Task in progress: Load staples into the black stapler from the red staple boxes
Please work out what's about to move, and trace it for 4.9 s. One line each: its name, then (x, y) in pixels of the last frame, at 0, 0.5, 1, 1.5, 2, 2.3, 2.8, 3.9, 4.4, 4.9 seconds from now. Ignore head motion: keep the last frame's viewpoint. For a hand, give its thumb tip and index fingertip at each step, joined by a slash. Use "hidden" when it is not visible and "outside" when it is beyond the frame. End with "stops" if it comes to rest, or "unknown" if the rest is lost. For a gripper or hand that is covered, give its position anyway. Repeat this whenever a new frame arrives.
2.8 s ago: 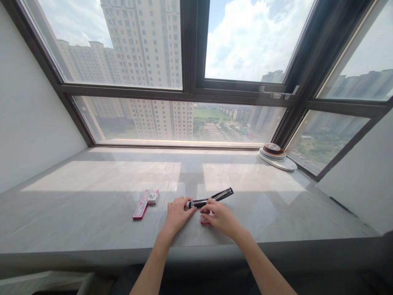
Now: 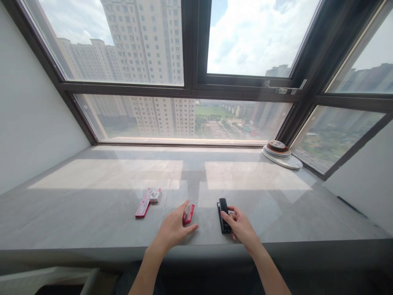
black stapler: (223, 216) (215, 212) (211, 210) (212, 211) (212, 210) (212, 211) (212, 212) (212, 211) (212, 210) (216, 206)
red staple box with sliding tray: (189, 214) (205, 217) (205, 222) (205, 222) (205, 222) (205, 222) (205, 222) (205, 222) (205, 224) (211, 222)
red staple box: (142, 209) (142, 209) (144, 206) (164, 215) (204, 215) (205, 215) (205, 220) (205, 220) (204, 222) (211, 219)
red staple box: (147, 195) (147, 195) (147, 195) (147, 195) (147, 195) (147, 195) (147, 196) (204, 213) (204, 213) (210, 211)
small white patterned box: (155, 195) (155, 195) (155, 195) (155, 195) (155, 195) (155, 195) (155, 195) (155, 195) (191, 196) (206, 197)
left hand: (195, 224)/(191, 203) (212, 232)/(204, 211) (159, 202)/(150, 197) (170, 220)/(162, 205) (205, 225)/(209, 205) (207, 228)/(208, 204) (145, 201)/(151, 188) (184, 197)/(183, 191) (191, 193)/(191, 192) (207, 201)/(207, 199)
right hand: (224, 211)/(225, 211) (217, 208)/(216, 206) (213, 207)/(213, 203) (213, 208)/(213, 204) (213, 208)/(213, 205) (213, 208)/(212, 206) (213, 209)/(212, 205) (217, 210)/(217, 203) (207, 227)/(209, 211) (216, 223)/(213, 213)

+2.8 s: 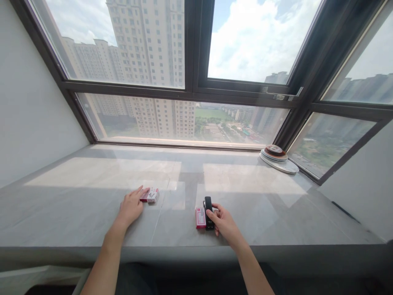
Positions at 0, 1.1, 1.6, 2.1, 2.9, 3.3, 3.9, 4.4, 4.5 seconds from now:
black stapler: (208, 213) (208, 212) (208, 211) (212, 207) (266, 197) stops
red staple box with sliding tray: (201, 227) (201, 227) (200, 223) (206, 223) (265, 211) stops
red staple box: (200, 217) (200, 217) (200, 223) (206, 220) (264, 209) (261, 207) stops
red staple box: (144, 196) (201, 215) (200, 214) (206, 212) (263, 203) stops
small white patterned box: (153, 195) (153, 195) (188, 197) (203, 198) (255, 191) stops
left hand: (142, 201)/(149, 188) (181, 198)/(180, 191) (188, 194)/(188, 194) (204, 202)/(204, 200) (259, 188)/(251, 187) (224, 206)/(222, 200) (185, 213)/(185, 199) (184, 213)/(185, 200) unknown
right hand: (209, 210)/(209, 206) (213, 211)/(214, 204) (203, 229)/(205, 213) (211, 225)/(210, 214) (268, 211)/(264, 202) (238, 218)/(235, 207) unknown

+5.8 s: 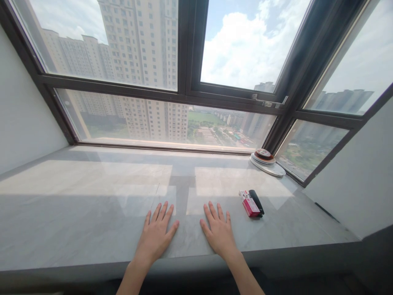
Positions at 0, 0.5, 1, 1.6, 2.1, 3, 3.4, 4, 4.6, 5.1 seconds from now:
black stapler: (257, 202) (257, 202) (257, 202) (256, 202) (221, 209) (221, 220) (221, 219) (221, 219) (196, 214) (207, 211)
red staple box with sliding tray: (253, 215) (253, 215) (253, 215) (253, 214) (213, 223) (182, 219) (182, 219) hidden hidden (194, 232)
red staple box: (252, 211) (252, 211) (252, 211) (252, 211) (213, 219) (165, 205) stops
red staple box: (251, 206) (251, 206) (251, 206) (251, 206) (214, 213) (163, 201) (152, 225) stops
small white patterned box: (244, 195) (244, 195) (244, 195) (244, 196) (212, 200) (193, 195) stops

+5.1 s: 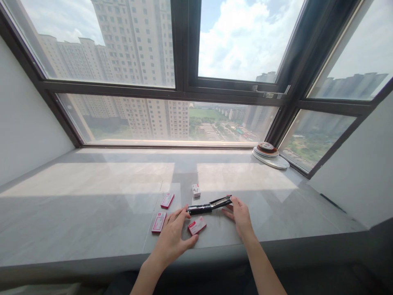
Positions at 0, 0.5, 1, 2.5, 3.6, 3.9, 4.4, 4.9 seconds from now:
black stapler: (209, 206) (209, 206) (209, 206) (210, 208) (196, 207) (197, 205) (214, 211) (181, 214)
red staple box with sliding tray: (197, 225) (198, 225) (195, 225) (200, 222) (164, 223) (168, 217) hidden hidden
red staple box: (167, 200) (167, 200) (167, 200) (167, 200) (167, 200) (168, 199) (188, 191) (166, 204)
small white patterned box: (196, 191) (196, 191) (196, 191) (196, 191) (196, 191) (196, 191) (194, 190) (174, 205)
left hand: (194, 236)/(193, 218) (192, 234)/(191, 223) (190, 232)/(191, 222) (196, 220)/(196, 215) (167, 223)/(162, 224) (171, 215)/(171, 201) (198, 199)/(198, 187) (174, 220)/(178, 205)
right hand: (232, 196)/(228, 197) (206, 221)/(208, 228) (197, 210)/(197, 212) (227, 206)/(227, 202) (195, 211)/(199, 206) (200, 207)/(199, 204) (212, 204)/(211, 207) (181, 210)/(177, 208)

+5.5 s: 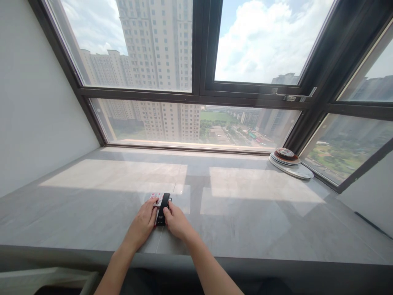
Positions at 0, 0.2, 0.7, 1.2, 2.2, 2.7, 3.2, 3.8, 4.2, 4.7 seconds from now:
left hand: (157, 209)/(161, 199) (151, 207)/(154, 196) (209, 222)/(210, 206) stops
right hand: (162, 207)/(161, 203) (177, 205)/(182, 197) (224, 222)/(223, 207) (221, 223)/(223, 207) unknown

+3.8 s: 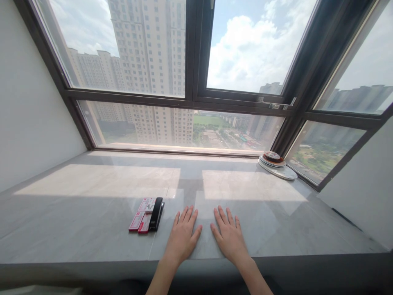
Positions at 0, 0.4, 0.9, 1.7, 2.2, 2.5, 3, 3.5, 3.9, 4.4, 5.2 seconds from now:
black stapler: (157, 214) (157, 214) (157, 214) (157, 214) (163, 213) (190, 211) (202, 210) (207, 210) stops
red staple box with sliding tray: (144, 223) (144, 223) (144, 223) (144, 223) (144, 223) (144, 223) (144, 223) (144, 223) (155, 225) (205, 229) (201, 230)
left hand: (200, 226)/(200, 211) (200, 226)/(200, 211) (200, 226)/(200, 211) (200, 229)/(201, 212) (187, 260)/(194, 243) (189, 235)/(192, 229) (192, 230)/(194, 216) (183, 225)/(181, 217) (156, 234)/(153, 225) (197, 235)/(200, 220) (195, 235)/(198, 218)

